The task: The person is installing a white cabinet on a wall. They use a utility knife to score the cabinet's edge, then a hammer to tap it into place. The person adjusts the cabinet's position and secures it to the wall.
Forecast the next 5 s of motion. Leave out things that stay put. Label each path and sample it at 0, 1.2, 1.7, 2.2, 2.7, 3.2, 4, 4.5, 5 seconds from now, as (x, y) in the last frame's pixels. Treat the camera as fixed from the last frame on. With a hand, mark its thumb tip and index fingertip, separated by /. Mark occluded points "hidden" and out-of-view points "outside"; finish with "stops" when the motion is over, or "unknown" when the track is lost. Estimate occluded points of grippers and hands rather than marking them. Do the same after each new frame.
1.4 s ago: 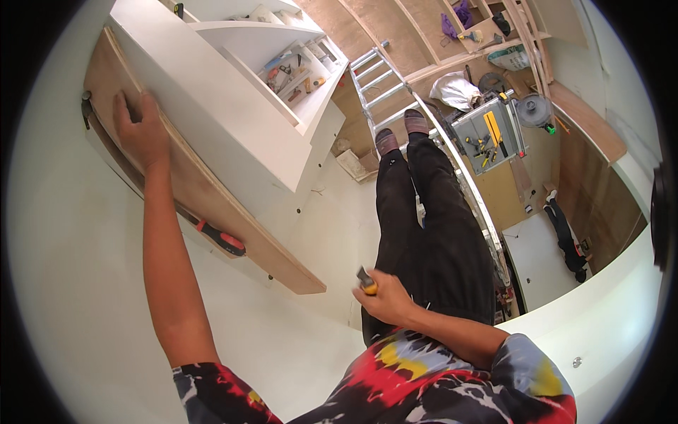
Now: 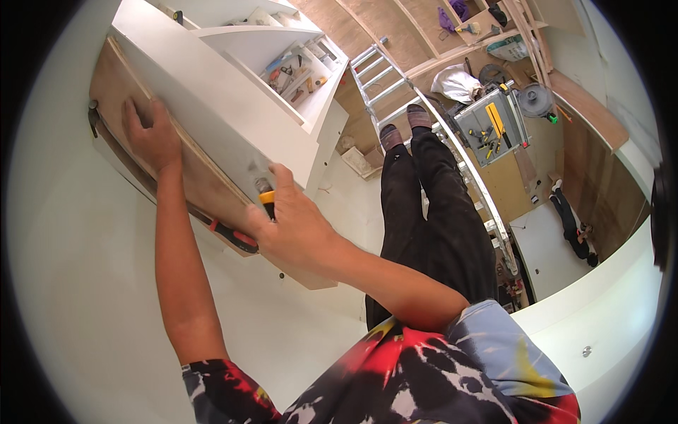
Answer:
yellow and black utility knife: (271, 207) (268, 188) (279, 190) (285, 196) (305, 209) (265, 204) (207, 197) stops
metal file with red and black handle: (210, 224) (210, 224) (210, 224) (210, 224) (210, 224) (210, 224) (212, 240) (298, 188) (279, 175)
left hand: (155, 98)/(129, 101) (159, 98)/(133, 99) (164, 97)/(137, 98) (163, 95)/(135, 95) (163, 97)/(136, 97) (168, 93)/(139, 93) (167, 92)/(136, 94) (184, 88)/(135, 97) (182, 89)/(133, 96)
right hand: (258, 212)/(275, 172) (255, 182)/(272, 183) (261, 176)/(282, 181) (272, 183)/(291, 188) (288, 198)/(306, 200) (243, 235)/(223, 206) (246, 274)/(224, 250) (292, 206)/(299, 167) (270, 188)/(279, 152)

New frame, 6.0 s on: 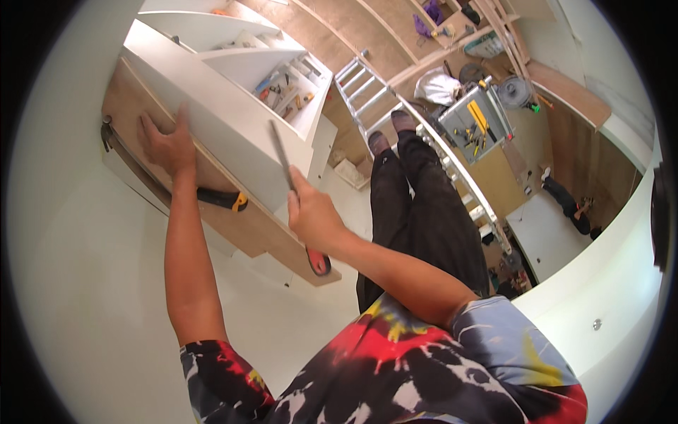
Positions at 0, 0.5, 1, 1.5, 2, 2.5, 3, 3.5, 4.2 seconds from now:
metal file with red and black handle: (292, 187) (288, 193) (319, 202) (332, 195) (316, 192) (304, 203) (282, 190) (293, 188) (301, 184)
left hand: (185, 106)/(143, 116) (181, 105)/(144, 114) (177, 109)/(143, 116) stops
right hand: (292, 193)/(294, 165) (290, 195)/(289, 168) (314, 208)/(316, 184) (325, 209)/(329, 182) (311, 209)/(312, 182) (304, 213)/(304, 186) (295, 206)/(294, 173) stops

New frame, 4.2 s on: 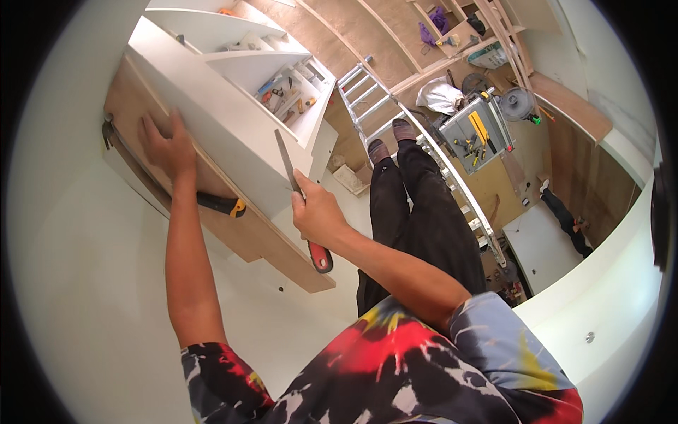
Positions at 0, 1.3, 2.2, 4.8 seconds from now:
metal file with red and black handle: (299, 193) (283, 195) (132, 66) hidden
left hand: (175, 113)/(147, 116) (169, 118)/(141, 121) (169, 120)/(142, 123) (254, 202)/(215, 208)
right hand: (295, 211)/(296, 183) (293, 197)/(286, 182) (150, 79)/(151, 73) (491, 217)/(496, 216)

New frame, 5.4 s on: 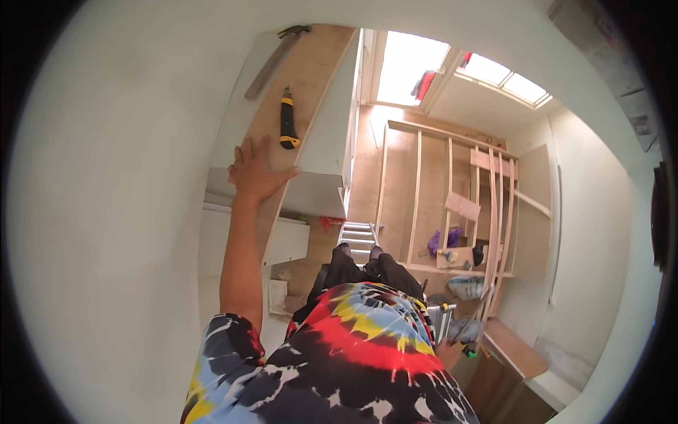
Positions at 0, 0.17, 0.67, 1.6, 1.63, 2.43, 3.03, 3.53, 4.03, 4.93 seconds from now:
metal file with red and black handle: hidden (468, 231) (340, 100) (299, 82) stops
claw hammer with wooden handle: (271, 61) (271, 61) (271, 61) (264, 63) (265, 64) (377, 41) (378, 39) (378, 38) (382, 39) (386, 61)
left hand: (294, 174)/(263, 136) (297, 167)/(265, 134) (322, 176)/(280, 146) (324, 168)/(284, 138) (322, 167)/(283, 138) unknown
right hand: (440, 338)/(448, 335) (453, 252)/(464, 241) (333, 115)/(337, 107) (241, 80)/(251, 70) (239, 81)/(250, 73) (370, 55)/(375, 59) (374, 49)/(379, 52) (375, 46)/(385, 48) (377, 47)/(387, 47) (388, 77)/(394, 77)

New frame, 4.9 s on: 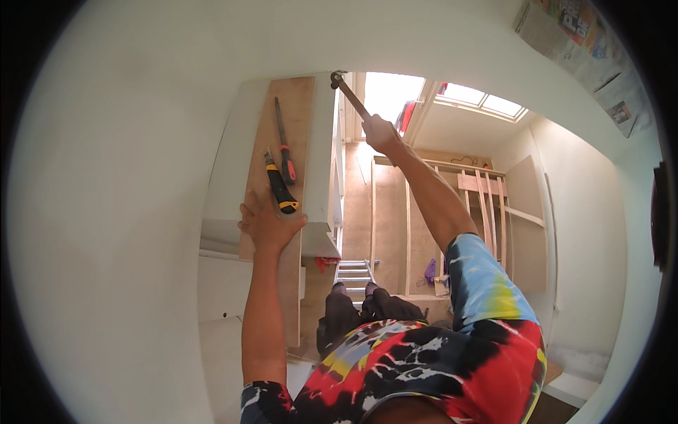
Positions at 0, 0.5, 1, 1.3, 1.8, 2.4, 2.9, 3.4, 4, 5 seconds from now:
claw hammer with wooden handle: (360, 110) (362, 151) (348, 200) (361, 225) (358, 238) (364, 220) (359, 218) (359, 224) (356, 233) (330, 150)
long notched plywood board: (275, 196) (275, 196) (275, 196) (275, 218) (260, 215) (251, 209) (249, 214) (249, 214) (249, 214) (240, 229)
left hand: (302, 222)/(266, 188) (304, 211)/(268, 187) (291, 180)/(258, 174) (267, 220)/(245, 221) (238, 210)/(237, 220) (229, 209)/(221, 215) (320, 238)/(308, 224) (313, 235)/(297, 206) (273, 217)/(279, 211) (243, 287)/(228, 281)
right hand: (361, 127)/(368, 126) (364, 165)/(374, 163) (364, 221)/(375, 217) (376, 247)/(386, 244) (374, 257)/(386, 254) (377, 241)/(388, 238) (374, 239)/(385, 235) (370, 243)/(378, 240) (375, 251)/(385, 245) (331, 170)/(335, 148)

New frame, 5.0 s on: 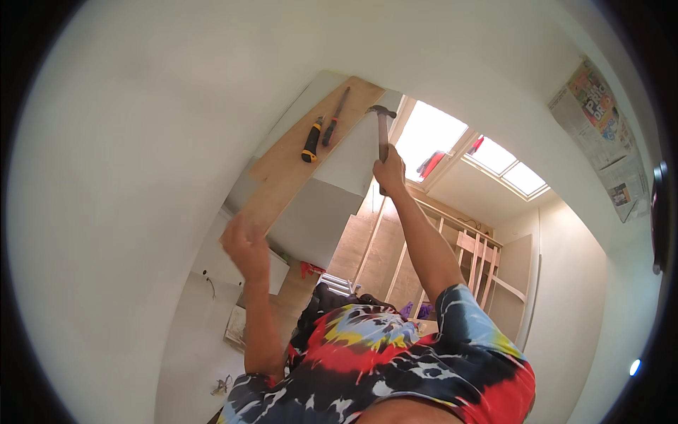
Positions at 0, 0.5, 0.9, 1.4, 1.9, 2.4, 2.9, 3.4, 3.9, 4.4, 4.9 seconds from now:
yellow and black utility knife: (312, 140) (312, 140) (312, 140) (312, 140) (297, 133) (294, 136) (298, 180) (259, 224) (222, 206) (218, 383) outside
metal file with red and black handle: (336, 117) (336, 117) (336, 117) (353, 118) (349, 116) (372, 116) (375, 114) (363, 113) (367, 111) (363, 125) (352, 135)
claw hammer with wooden handle: (383, 143) (358, 118) (354, 111) (354, 119) stops
long notched plywood board: (293, 164) (288, 169) (286, 157) (286, 157) (301, 153) (288, 171) (304, 205) (277, 235) (213, 300) (214, 356) (253, 374)
left hand: (260, 226)/(247, 215) (251, 244)/(242, 238) (254, 236)/(242, 225) (326, 153)/(308, 144) (301, 148)/(291, 144) (296, 142)/(291, 141) (323, 190)/(310, 188) (288, 238)/(279, 225) (249, 227)/(232, 205) (215, 387)/(200, 371) outside/(240, 423)
right hand: (378, 160)/(386, 145) (348, 129)/(355, 117) (336, 121)/(344, 108) (351, 130)/(355, 127) (334, 132)/(355, 134) (360, 137)/(368, 133) (364, 123)/(367, 125) (348, 125)/(363, 123) (355, 119)/(358, 123) (357, 112)/(356, 123) (370, 141)/(372, 142)

